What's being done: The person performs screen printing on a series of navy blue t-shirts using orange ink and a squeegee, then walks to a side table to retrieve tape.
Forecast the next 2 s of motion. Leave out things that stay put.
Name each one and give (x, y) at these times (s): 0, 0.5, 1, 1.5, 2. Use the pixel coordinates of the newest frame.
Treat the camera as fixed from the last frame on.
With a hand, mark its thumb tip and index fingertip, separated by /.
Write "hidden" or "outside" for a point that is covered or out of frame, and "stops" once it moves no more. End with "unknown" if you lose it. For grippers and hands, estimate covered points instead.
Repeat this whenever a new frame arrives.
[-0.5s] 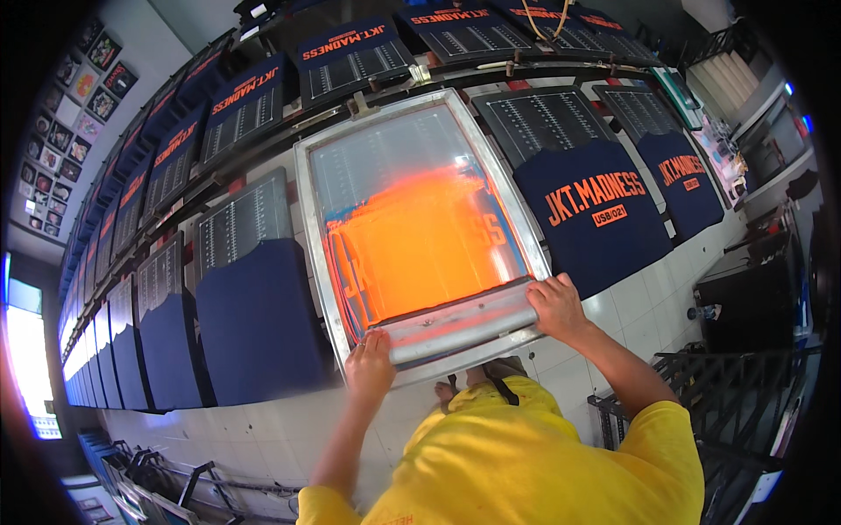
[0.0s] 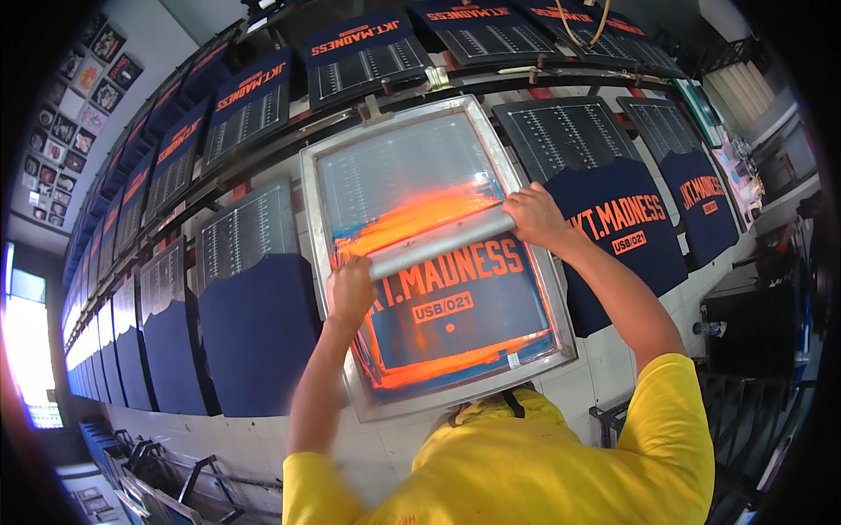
metal-handled squeegee: (440, 243) (445, 306) (448, 351) (420, 249) (450, 326)
left hand: (364, 280)/(368, 266) (359, 338)/(364, 323) (372, 379)/(376, 360) (340, 276)/(348, 261) (361, 353)/(368, 338)
right hand: (517, 224)/(513, 216) (529, 281)/(524, 276) (535, 329)/(530, 324) (501, 237)/(496, 229) (536, 302)/(529, 295)

